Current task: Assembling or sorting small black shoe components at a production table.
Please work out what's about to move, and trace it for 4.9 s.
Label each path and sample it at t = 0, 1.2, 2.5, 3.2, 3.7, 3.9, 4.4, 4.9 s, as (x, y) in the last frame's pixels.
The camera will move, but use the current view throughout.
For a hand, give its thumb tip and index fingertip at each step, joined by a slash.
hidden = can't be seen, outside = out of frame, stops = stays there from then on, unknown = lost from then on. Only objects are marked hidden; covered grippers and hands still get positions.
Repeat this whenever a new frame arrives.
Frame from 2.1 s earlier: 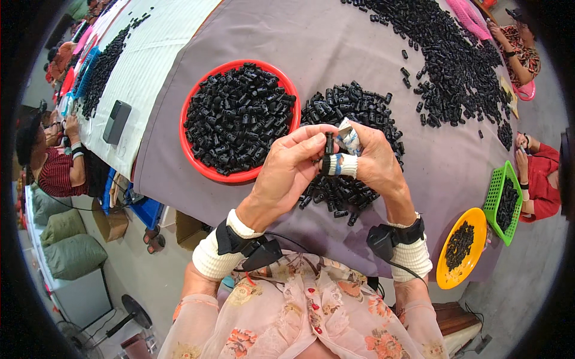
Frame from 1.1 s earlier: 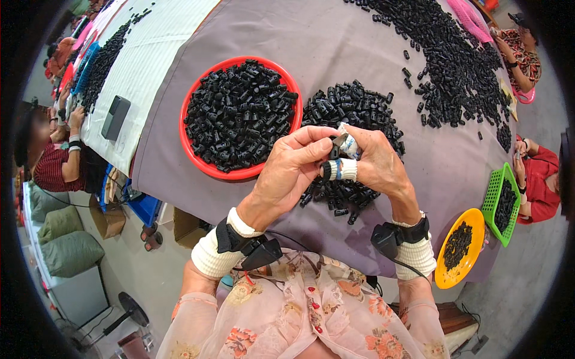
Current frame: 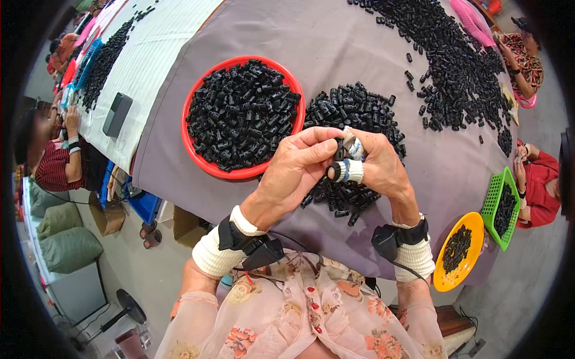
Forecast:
small trimming blade with wrapped handle: (349, 144) (349, 139) (344, 142) (343, 148) (348, 146) (345, 145) (342, 154) (344, 145)

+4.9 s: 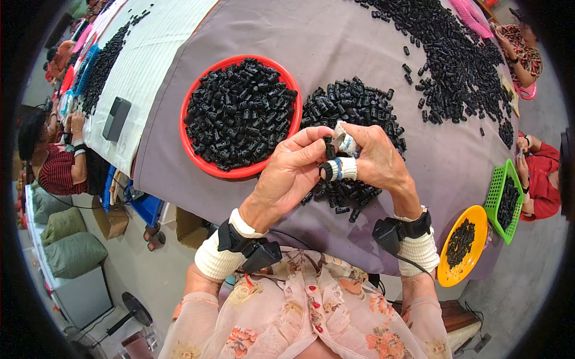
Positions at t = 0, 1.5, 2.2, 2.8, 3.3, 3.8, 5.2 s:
small trimming blade with wrapped handle: (341, 140) (356, 132) (389, 158) (382, 151) (369, 137) (366, 135) (344, 134)
small black plastic shoe component: hidden hidden hidden (332, 159) (335, 144) stops
left hand: (317, 139)/(330, 131) (240, 109)/(234, 93) (313, 207)/(319, 189) (322, 161)/(326, 153) (329, 147)/(332, 131) (320, 140)/(330, 121) (321, 138)/(334, 124)
right hand: (324, 169)/(342, 150) (339, 145)/(348, 144) (377, 163)/(378, 168) (366, 162)/(366, 156) (347, 151)/(348, 132) (335, 156)/(344, 136) (320, 168)/(334, 140)

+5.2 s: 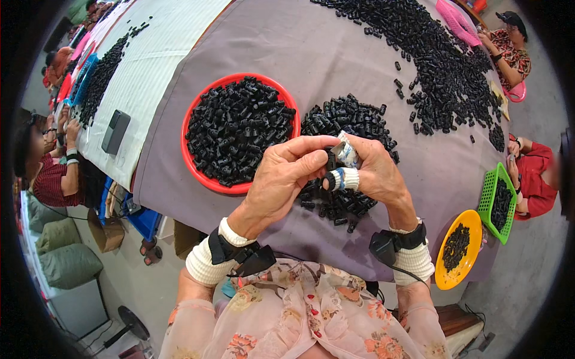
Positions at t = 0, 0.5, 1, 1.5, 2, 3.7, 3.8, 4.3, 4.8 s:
right hand: (321, 183)/(332, 156) (322, 179)/(332, 159) (319, 181)/(326, 161) (325, 180)/(330, 164) (323, 186)/(325, 167) (321, 176)/(330, 161) (322, 175)/(330, 161) (321, 180)/(330, 166) (320, 181)/(324, 166)

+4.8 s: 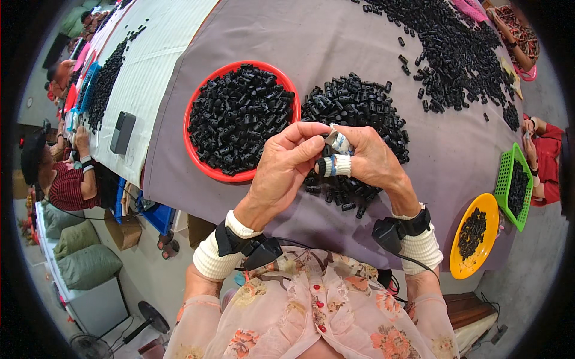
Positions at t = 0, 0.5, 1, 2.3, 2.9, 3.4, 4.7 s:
small trimming blade with wrapped handle: (335, 139) (337, 144) (395, 122) (375, 132) (346, 104) (353, 118) (336, 128)
small black plastic shoe component: hidden hidden hidden (321, 149) (305, 126) (320, 138) (320, 138)
left hand: (317, 136)/(326, 128) (315, 135)/(321, 127) (276, 144)/(277, 133) (317, 157)/(324, 143) (289, 123)/(303, 108) (309, 128)/(318, 120) (307, 125)/(324, 121)
right hand: (320, 165)/(324, 149) (321, 166)/(327, 157) (375, 135)/(377, 137) (357, 147)/(361, 145) (320, 133)/(325, 107) (332, 140)/(328, 118) (316, 165)/(327, 141)

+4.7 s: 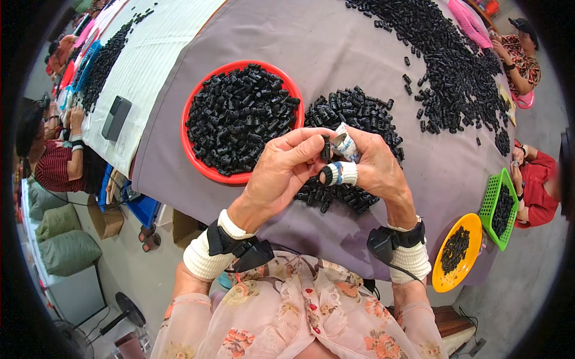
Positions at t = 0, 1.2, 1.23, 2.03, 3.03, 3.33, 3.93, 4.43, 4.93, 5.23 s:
small trimming blade with wrapped handle: (341, 141) (336, 149) (336, 150) (337, 154) (341, 155) (342, 155) (342, 157) (341, 160) (346, 157) (346, 155)
small black plastic shoe component: (326, 149) (326, 158) (326, 159) (328, 163) (330, 164) (332, 164) (332, 165) (332, 168) (333, 159) (332, 161)
left hand: (315, 135)/(331, 133) (319, 144)/(331, 143) (319, 144)/(331, 142) (323, 148)/(333, 146) (323, 147)/(335, 146) (325, 147)/(338, 147) (323, 150)/(335, 149) (326, 150)/(337, 151) (326, 145)/(340, 147) (322, 146)/(338, 146)
right hand: (319, 175)/(331, 152) (318, 174)/(331, 157) (318, 173)/(330, 157) (319, 176)/(318, 158) (321, 182)/(334, 167) (323, 181)/(335, 168) (322, 183)/(330, 168) (322, 183)/(329, 167) (324, 178)/(329, 164) (324, 182)/(336, 170)

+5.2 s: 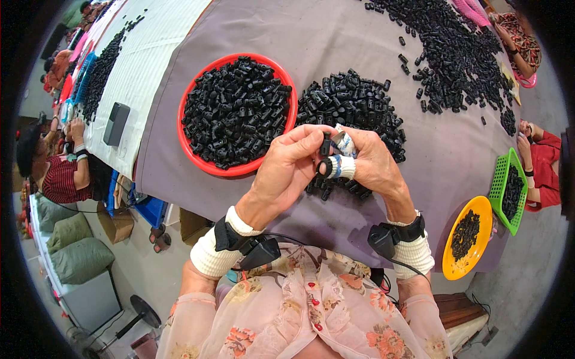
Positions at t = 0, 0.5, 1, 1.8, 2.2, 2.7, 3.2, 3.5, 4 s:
small trimming blade with wrapped handle: (341, 139) (339, 142) (342, 140) (353, 139) (351, 142) (350, 143) (346, 140) (346, 142) (340, 144)
left hand: (314, 130)/(331, 130) (318, 132)/(332, 132) (319, 129)/(333, 129) (326, 149)/(334, 138) (326, 157)/(334, 143) (320, 157)/(329, 140) (313, 149)/(325, 134) (313, 150)/(324, 134) (307, 147)/(316, 137)
right hand: (319, 168)/(332, 155) (318, 168)/(333, 153) (318, 165)/(325, 146) (324, 162)/(340, 146) (324, 164)/(341, 150) (323, 162)/(337, 149) (321, 161)/(334, 147) (321, 161)/(334, 147) (314, 164)/(327, 153)

